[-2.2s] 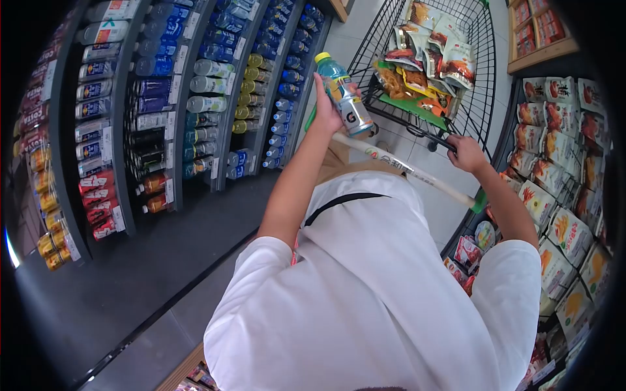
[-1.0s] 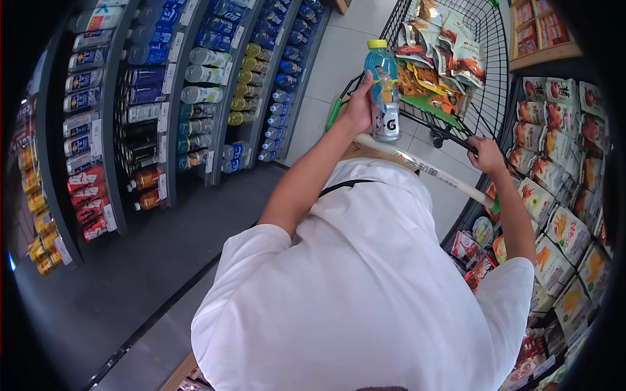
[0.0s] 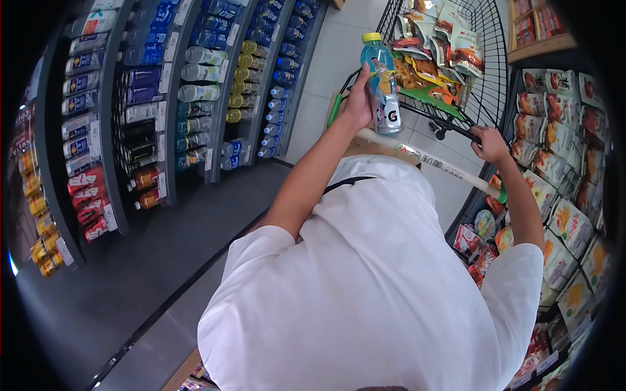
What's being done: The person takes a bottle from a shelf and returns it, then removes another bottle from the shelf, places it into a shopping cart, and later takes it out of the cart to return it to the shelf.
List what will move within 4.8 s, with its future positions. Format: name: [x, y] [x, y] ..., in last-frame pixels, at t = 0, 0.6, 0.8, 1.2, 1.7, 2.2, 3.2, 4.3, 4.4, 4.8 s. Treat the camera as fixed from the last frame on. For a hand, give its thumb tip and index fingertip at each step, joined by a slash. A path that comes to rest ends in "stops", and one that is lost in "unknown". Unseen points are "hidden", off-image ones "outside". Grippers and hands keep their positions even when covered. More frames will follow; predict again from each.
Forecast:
blue Gatorade bottle with yellow cap: [380, 84] [374, 86] [376, 86] [375, 86] [374, 87] [375, 87] [372, 90] stops
left hand: [362, 63]/[389, 73] [348, 64]/[384, 73] [348, 64]/[385, 74] [348, 64]/[385, 73] [347, 64]/[385, 74] [348, 64]/[386, 76] [350, 65]/[384, 79] stops

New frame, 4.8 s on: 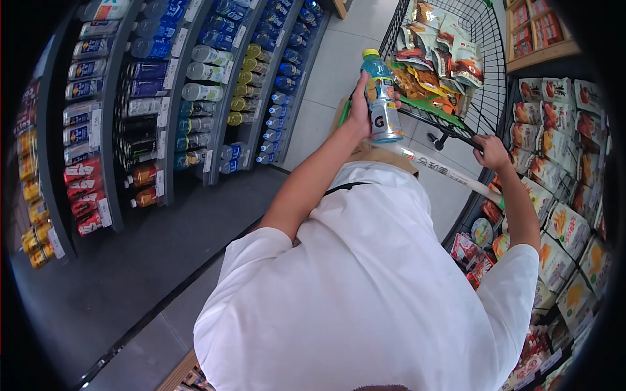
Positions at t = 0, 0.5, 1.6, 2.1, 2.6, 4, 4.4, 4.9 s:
blue Gatorade bottle with yellow cap: [379, 97] [381, 96] [382, 94] [383, 77] [389, 70] [413, 80] [402, 76] [402, 76]
black wire shopping cart with green trim: [441, 84] [442, 83] [450, 61] [451, 61] [454, 61] [452, 63] [447, 60] [443, 55]
left hand: [361, 71]/[390, 86] [361, 70]/[391, 86] [369, 76]/[390, 81] [374, 61]/[384, 61] [398, 61]/[387, 57] [412, 77]/[406, 79] [412, 63]/[410, 61] [312, 117]/[310, 112]

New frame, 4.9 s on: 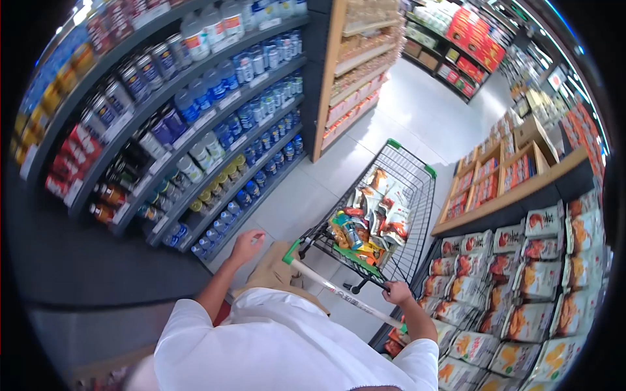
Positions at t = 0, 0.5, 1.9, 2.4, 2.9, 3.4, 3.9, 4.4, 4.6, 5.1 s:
blue Gatorade bottle with yellow cap: [348, 231] [348, 231] [348, 231] [348, 231] [348, 231] [348, 231] [348, 231] [348, 231] [328, 219] [325, 223]
black wire shopping cart with green trim: [374, 220] [372, 222] [339, 223] [330, 226] [324, 228] [335, 224] [350, 219] stops
left hand: [263, 238]/[263, 234] [230, 251]/[229, 247] [160, 234]/[153, 234] [155, 217]/[142, 221] [151, 207]/[147, 216] [164, 233]/[161, 228] [203, 311]/[205, 309] [204, 355]/[205, 354] [194, 348]/[195, 346] [191, 327]/[192, 326]
right hand: [385, 292]/[386, 289] [377, 282]/[377, 268] [320, 263]/[319, 256] [311, 267]/[311, 257] [305, 270]/[304, 260] [317, 290]/[312, 267] [320, 237]/[327, 234] [316, 230]/[328, 226] [320, 233]/[335, 226] [319, 227]/[322, 234]

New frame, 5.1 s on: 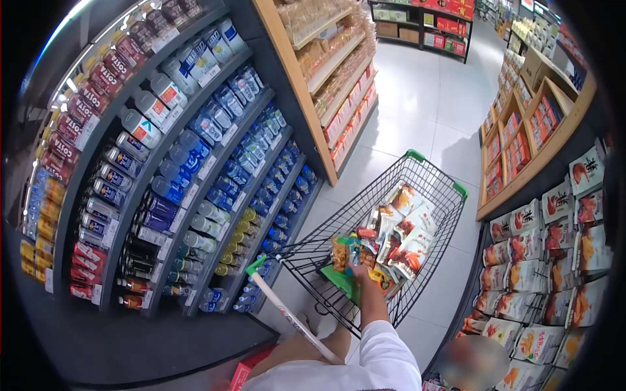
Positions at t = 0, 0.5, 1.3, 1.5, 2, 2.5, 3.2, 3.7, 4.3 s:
blue Gatorade bottle with yellow cap: [354, 254] [366, 246] [214, 329] [191, 330] [178, 316] [178, 303] [175, 305] stops
left hand: [230, 387]/[232, 385] [241, 340]/[243, 333] [216, 332]/[217, 320] [194, 329]/[195, 324] [173, 310]/[180, 313] [167, 296]/[169, 303] [170, 297]/[166, 301] [180, 302]/[171, 306] [189, 307]/[176, 310]
right hand: [346, 262]/[353, 267] [375, 271]/[372, 271] [245, 343]/[230, 321] [227, 340]/[210, 324] [241, 333]/[236, 320] [242, 332]/[240, 322] [239, 332]/[240, 324] [235, 339]/[239, 331] [281, 343]/[282, 334]

